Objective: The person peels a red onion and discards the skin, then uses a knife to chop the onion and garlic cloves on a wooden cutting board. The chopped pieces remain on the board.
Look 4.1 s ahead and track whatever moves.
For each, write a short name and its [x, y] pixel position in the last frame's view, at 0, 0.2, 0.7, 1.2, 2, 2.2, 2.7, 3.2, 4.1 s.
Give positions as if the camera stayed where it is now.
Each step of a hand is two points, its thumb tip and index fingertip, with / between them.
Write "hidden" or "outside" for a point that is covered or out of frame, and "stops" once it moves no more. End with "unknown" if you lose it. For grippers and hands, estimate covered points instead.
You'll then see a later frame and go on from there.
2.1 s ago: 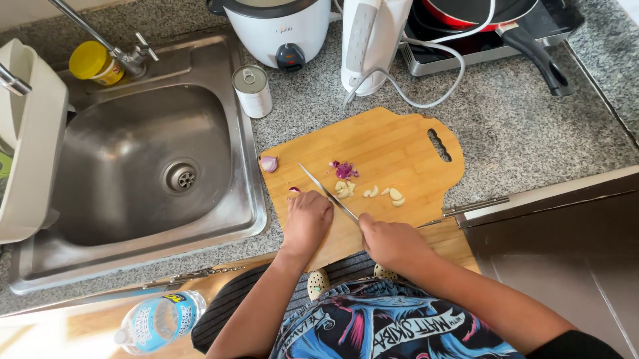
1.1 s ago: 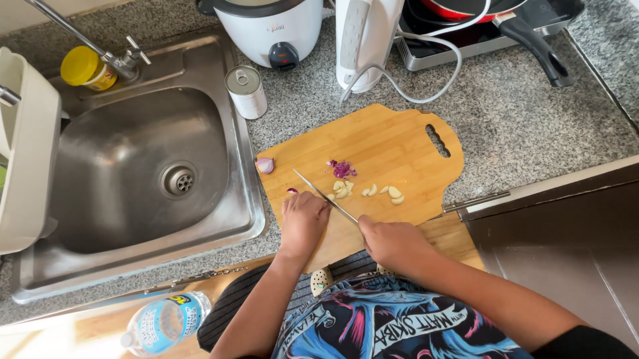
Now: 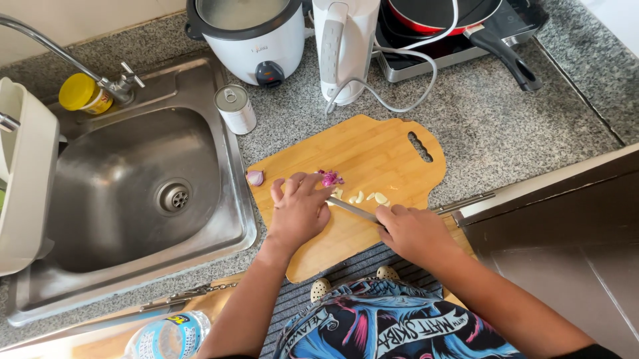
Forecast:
kitchen knife with black handle: [357, 211] [363, 193] [383, 189] [344, 218] [341, 212] [338, 208] [337, 208] [337, 215] [333, 214]
peeled garlic clove piece: [359, 197] [359, 197] [336, 206] [314, 215] hidden hidden hidden hidden [322, 201]
left hand: [322, 206]/[330, 191] [320, 194]/[309, 160] [361, 203]/[358, 202] [314, 223]/[311, 214] [323, 211]/[323, 206] [323, 211]/[323, 208] [322, 212]/[319, 211] [322, 211]/[320, 212] [318, 209]/[317, 214]
right hand: [381, 226]/[388, 219] [391, 222]/[404, 218] [395, 223]/[408, 220] [370, 237]/[375, 234] [368, 233]/[369, 230] [364, 231]/[366, 228] [363, 235]/[364, 227] [362, 238]/[361, 229] [359, 240]/[360, 232]

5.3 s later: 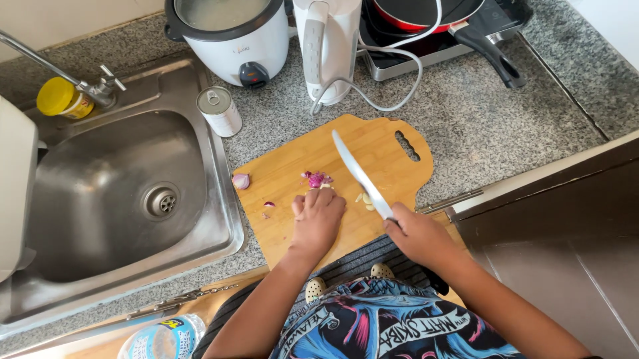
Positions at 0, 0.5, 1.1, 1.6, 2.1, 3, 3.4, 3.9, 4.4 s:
kitchen knife with black handle: [371, 191] [326, 216] [324, 215] [323, 217] [323, 218] [321, 216] [322, 216] [320, 216] [328, 218]
left hand: [343, 211]/[341, 209] [310, 221]/[301, 210] [312, 215]/[306, 221] [311, 216]/[304, 220] [310, 216]/[303, 220] [313, 217]/[306, 219] [313, 213]/[305, 217] stops
right hand: [384, 225]/[395, 226] [350, 238]/[356, 235] [350, 238]/[351, 233] [347, 242]/[353, 238] [351, 242]/[351, 235] [345, 244]/[353, 239] [348, 241]/[353, 235] [347, 246]/[352, 242] [349, 241]/[356, 237]

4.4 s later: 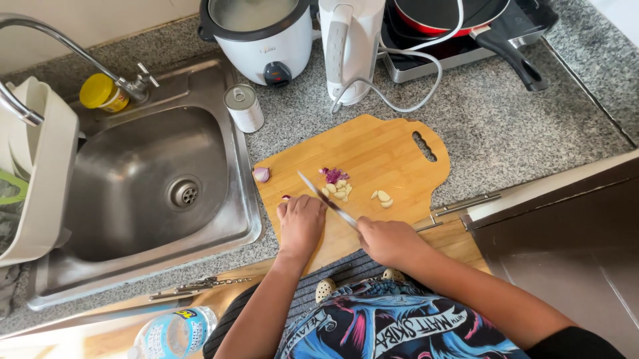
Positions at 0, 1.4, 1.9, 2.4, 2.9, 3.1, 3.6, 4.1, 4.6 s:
large peeled garlic clove: [383, 196] [320, 214] [323, 213] [325, 212] hidden hidden hidden hidden hidden
left hand: [326, 207]/[318, 210] [329, 219]/[318, 214] [323, 219]/[318, 218] [330, 218]/[322, 217] stops

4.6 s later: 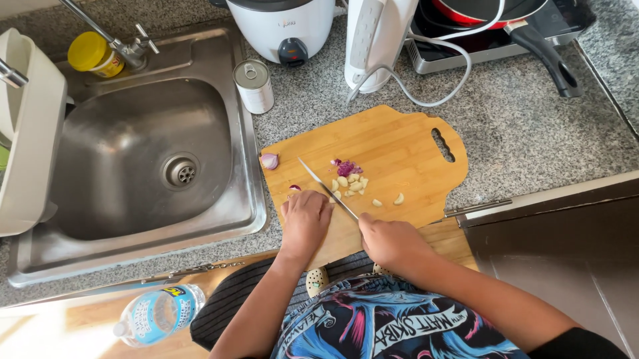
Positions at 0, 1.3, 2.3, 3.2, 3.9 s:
kitchen knife with black handle: [340, 202] [342, 203] [335, 207] [411, 195] [389, 179]
curved peeled garlic sliver: [399, 199] [399, 199] [399, 199] [399, 199] [353, 178]
left hand: [333, 207]/[327, 205] [329, 204]/[324, 203] [329, 209]/[332, 205] [335, 205]/[336, 166] [362, 203]/[361, 181]
right hand: [367, 235]/[372, 232] [367, 229]/[370, 227] [368, 231]/[368, 228] [435, 225]/[445, 228] [396, 206]/[405, 202]

